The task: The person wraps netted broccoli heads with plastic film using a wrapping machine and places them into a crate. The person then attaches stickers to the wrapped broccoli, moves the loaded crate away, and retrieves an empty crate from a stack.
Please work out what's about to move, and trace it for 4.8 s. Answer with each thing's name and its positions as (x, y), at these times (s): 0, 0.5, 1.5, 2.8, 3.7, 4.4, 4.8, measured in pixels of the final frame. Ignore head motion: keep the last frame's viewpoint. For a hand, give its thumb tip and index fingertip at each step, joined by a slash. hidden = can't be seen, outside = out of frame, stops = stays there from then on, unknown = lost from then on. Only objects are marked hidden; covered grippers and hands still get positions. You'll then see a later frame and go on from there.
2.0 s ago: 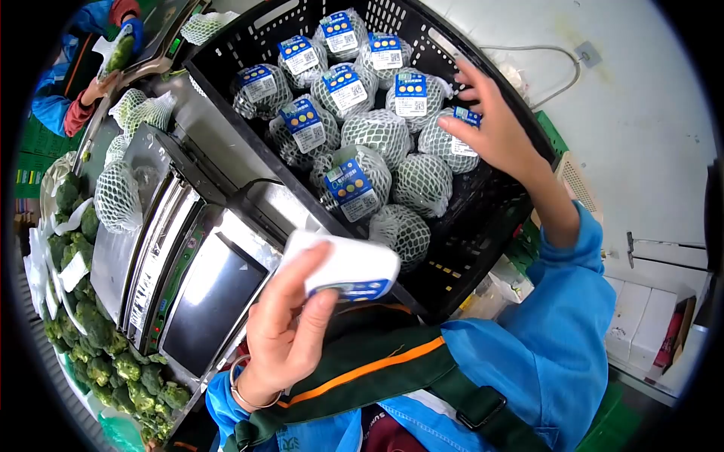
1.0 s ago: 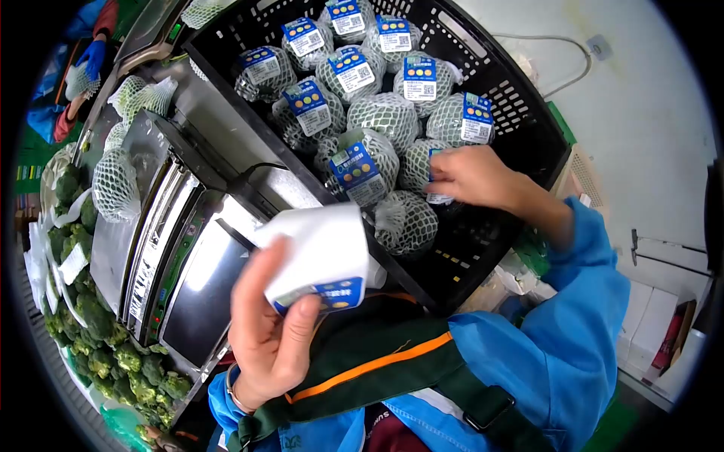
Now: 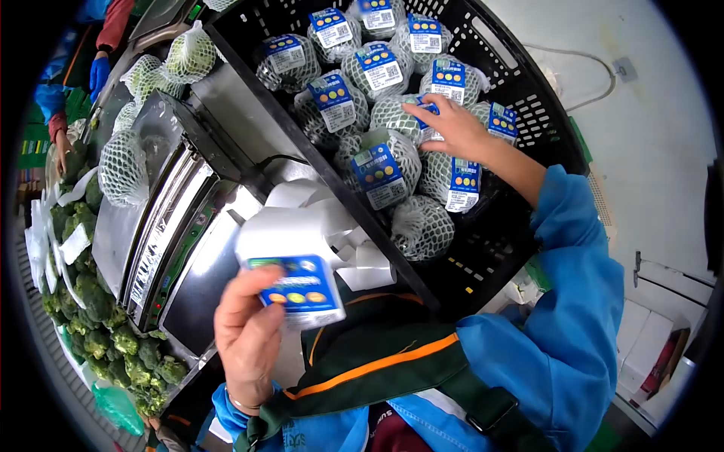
strip of blue stickers on white backing: (288, 266) (321, 318) (286, 332) hidden hidden hidden hidden
netted broccoli head: (122, 169) (122, 169) (122, 169) (122, 169) (109, 159) (469, 131) (429, 112)
left hand: (269, 309)/(261, 264) (300, 344)/(296, 331) (267, 442)/(266, 444) (208, 360)/(219, 370) (91, 187)/(95, 176) (121, 237)/(112, 213) (86, 217)/(68, 193)
right hand: (429, 145)/(409, 104) (479, 136)/(459, 124) (451, 250)/(444, 236) outside (92, 173)/(119, 128) (506, 130)/(491, 134) (451, 17)/(446, 18)

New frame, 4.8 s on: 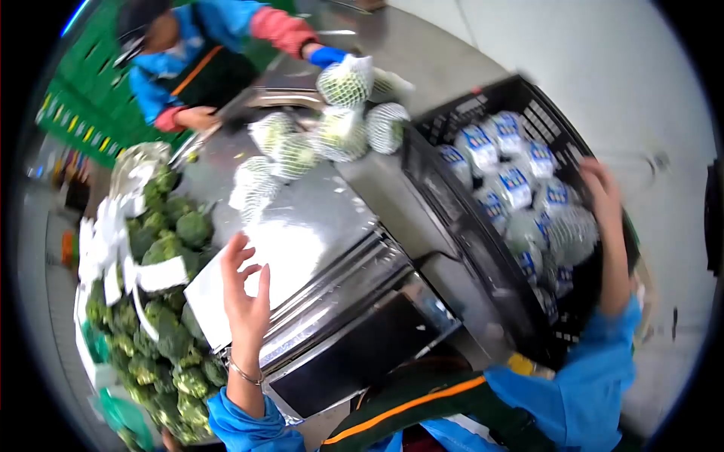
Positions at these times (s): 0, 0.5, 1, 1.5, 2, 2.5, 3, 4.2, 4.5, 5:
netted broccoli head: (256, 184) (256, 184) (256, 184) (266, 199) (225, 199) (261, 269) stops
clear plastic film: hidden hidden hidden hidden hidden (283, 340) (282, 341) (289, 328) stops
left hand: (274, 273)/(246, 238) (562, 228)/(579, 196) (145, 226)/(140, 228) (231, 211)/(224, 213) (199, 246)/(183, 231) (242, 364)/(230, 363) (248, 369)/(248, 375) (250, 350)/(249, 352) stops
right hand: (589, 178)/(583, 174) (555, 265)/(554, 253) (555, 210)/(553, 196) (243, 187)/(270, 178) (220, 182)/(227, 184) (346, 267)/(356, 256) (344, 283)/(342, 281) (352, 278)/(341, 278) (348, 275)/(345, 274) (347, 288)/(337, 283)

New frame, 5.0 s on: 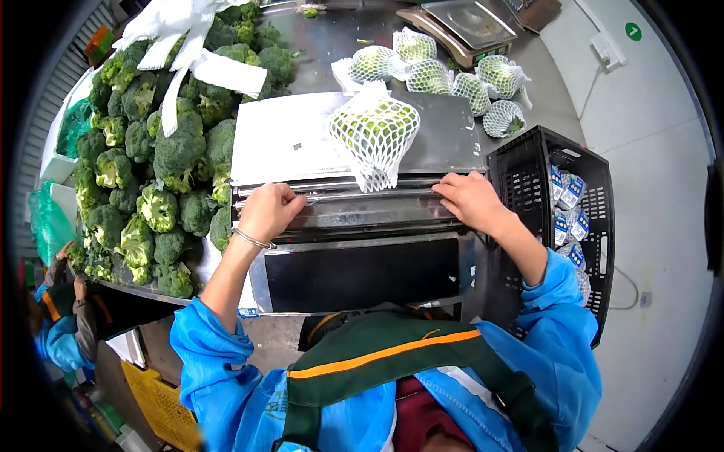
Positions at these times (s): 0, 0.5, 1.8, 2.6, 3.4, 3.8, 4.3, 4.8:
clear plastic film: (369, 201) (364, 197) (399, 195) (393, 196) (383, 203) (365, 192) (363, 187) (365, 201)
left hand: (303, 200)/(292, 202) (293, 192)/(287, 200) (352, 197)/(352, 194) (358, 192)/(358, 192) (327, 199)/(333, 192) (306, 191)/(310, 171) (292, 192)/(297, 187) (284, 205)/(288, 200)
right hand: (445, 203)/(440, 193) (441, 194)/(445, 194) (447, 190)/(449, 186) (428, 203)/(431, 187) (442, 219)/(444, 208) (436, 207)/(429, 191) (436, 188)/(433, 179) (452, 192)/(451, 189)

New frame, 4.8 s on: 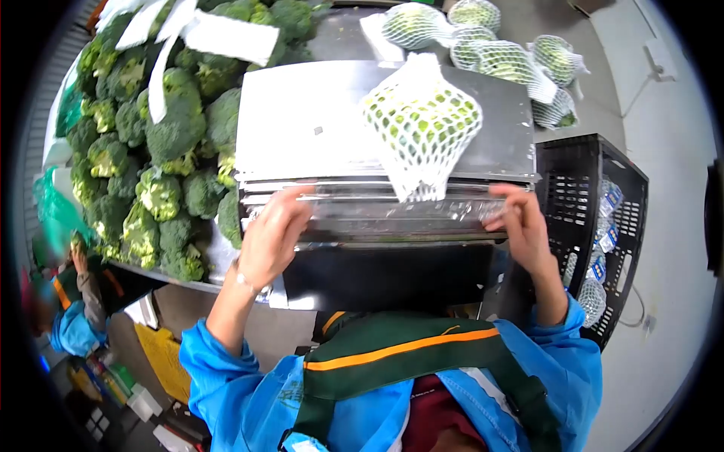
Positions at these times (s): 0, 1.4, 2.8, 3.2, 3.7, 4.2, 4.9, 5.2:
netted broccoli head: (422, 124) (378, 303) (370, 293) stops
steel wrapping machine lid: (385, 122) (385, 122) (396, 76) (387, 62) (397, 70) (398, 75) (390, 103) (394, 110)
yellow roll of plastic film: hidden hidden (364, 138) (352, 139) (340, 135) (364, 128) (337, 162) hidden
clear plastic film: (402, 211) (387, 193) hidden hidden hidden (389, 169) (398, 204) (408, 232)
left hand: (301, 214)/(306, 209) (331, 326)/(324, 308) (191, 109)/(190, 106) (197, 100)/(196, 95) (194, 105)/(193, 102) (190, 98)/(191, 97) (216, 163)/(212, 158) (207, 162)/(212, 153)
right hand: (503, 209)/(503, 205) (408, 326)/(400, 287) (379, 155)/(396, 144) (348, 179)/(375, 171) (432, 166)/(392, 159) (397, 161)/(379, 160) (441, 258)/(433, 258) (437, 301)/(436, 305)

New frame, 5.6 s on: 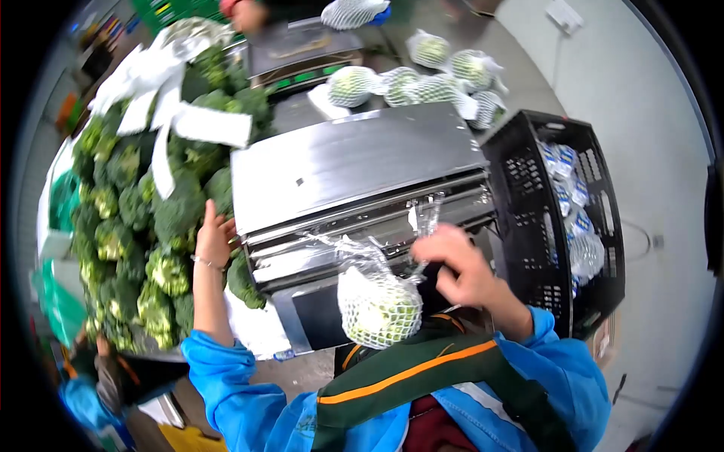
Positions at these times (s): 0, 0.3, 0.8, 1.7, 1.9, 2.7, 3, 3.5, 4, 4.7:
netted broccoli head: (380, 305) (380, 305) (380, 305) (380, 305) (380, 305) (289, 360) (288, 191) (352, 156) (348, 148) (346, 149)
clear plastic film: (390, 243) (384, 247) (384, 247) (379, 249) (383, 250) (355, 273) (361, 299) (382, 232) (372, 235) (349, 156)
left hand: (210, 201)/(224, 217) (192, 154)/(199, 164) (218, 178)/(217, 173) (235, 240)/(233, 237) (264, 278)/(250, 270) (260, 400)/(261, 340) (273, 238)/(240, 195) (348, 192)/(312, 157) (322, 244)/(308, 255) (299, 176)/(307, 130)
right hand: (455, 257)/(436, 244) (494, 160)/(491, 163) (488, 163)/(489, 169) (383, 317)/(381, 298) (387, 301)/(386, 284) (365, 327)/(358, 321) (392, 343)/(387, 335) (490, 319)/(496, 312) (424, 210)/(437, 211) (388, 150)/(372, 104)

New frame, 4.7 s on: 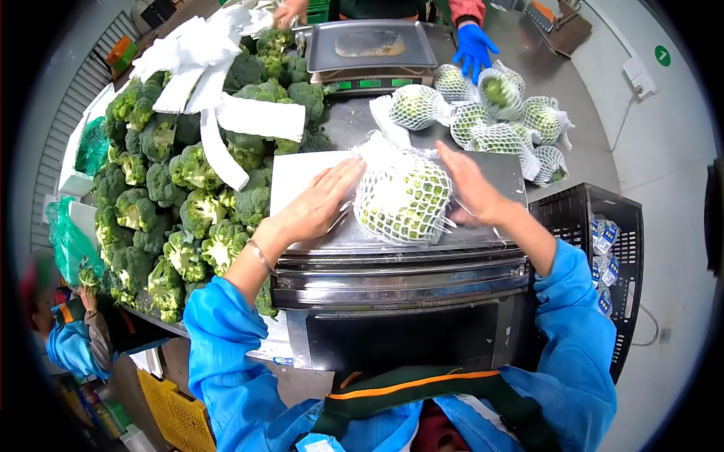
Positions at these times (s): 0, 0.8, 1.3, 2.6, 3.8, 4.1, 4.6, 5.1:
netted broccoli head: (402, 198) (428, 362) (413, 386) (613, 348) (598, 339) stops
netted broccoli head: (415, 106) (415, 106) (415, 106) (415, 106) (415, 106) (415, 106) (415, 106) (438, 286)
clear plastic film: (402, 203) (426, 365) (405, 387) (614, 348) hidden hidden hidden hidden
clear plastic film: hidden hidden hidden hidden (420, 289) (414, 297) (437, 197) (449, 303)
left hand: (343, 209)/(363, 165) (358, 392)/(373, 384) (315, 363)/(316, 377) (613, 277)/(628, 258) (336, 264)/(308, 250) (331, 288)/(319, 297) (339, 193)/(377, 175) (411, 323)/(417, 263)
right hand: (443, 201)/(439, 150) (466, 375)/(457, 363) (494, 370)/(486, 379) (643, 330)/(623, 320) (499, 257)/(509, 234) (492, 282)/(498, 286) (513, 199)/(509, 173) (480, 328)/(473, 266)

